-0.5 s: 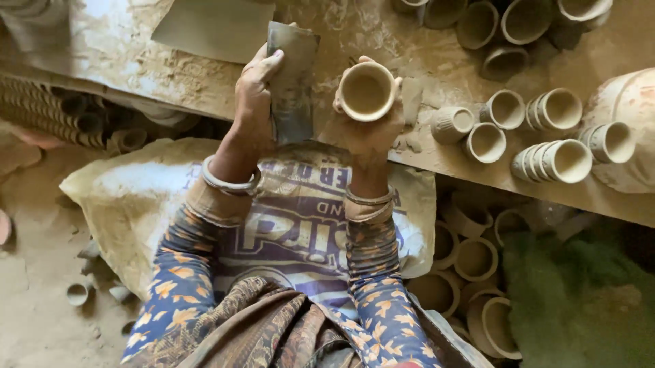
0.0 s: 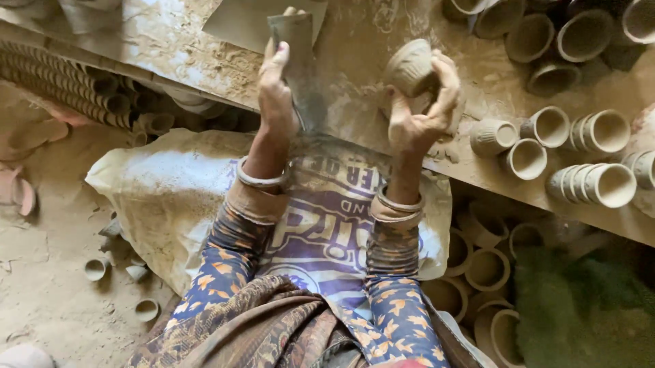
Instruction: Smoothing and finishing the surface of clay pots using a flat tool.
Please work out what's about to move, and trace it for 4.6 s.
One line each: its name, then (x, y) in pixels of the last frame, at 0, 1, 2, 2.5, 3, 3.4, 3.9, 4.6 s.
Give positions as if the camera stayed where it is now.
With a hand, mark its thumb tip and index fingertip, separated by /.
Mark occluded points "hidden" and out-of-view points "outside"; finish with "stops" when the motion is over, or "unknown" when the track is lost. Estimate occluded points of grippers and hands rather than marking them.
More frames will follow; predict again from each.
small ribbed clay cup: (411, 67) (414, 100) (392, 85) (404, 84) (402, 82) (406, 89) (407, 90) (392, 99)
flat grey smoothing sheet: (298, 72) (307, 68) (295, 71) (299, 75) (293, 72) (296, 73) (300, 75) (368, 108)
left hand: (291, 56)/(307, 22) (283, 39)/(303, 21) (265, 43)/(284, 27) (273, 45)/(292, 25) (262, 40)/(286, 29) (273, 43)/(291, 32) (276, 46)/(292, 35) (356, 113)/(372, 89)
right hand: (384, 87)/(418, 68) (448, 89)/(405, 69) (417, 105)/(409, 58) (429, 88)/(404, 63) (437, 84)/(400, 65) (443, 80)/(400, 66) (442, 82)/(401, 67) (424, 85)/(403, 78)

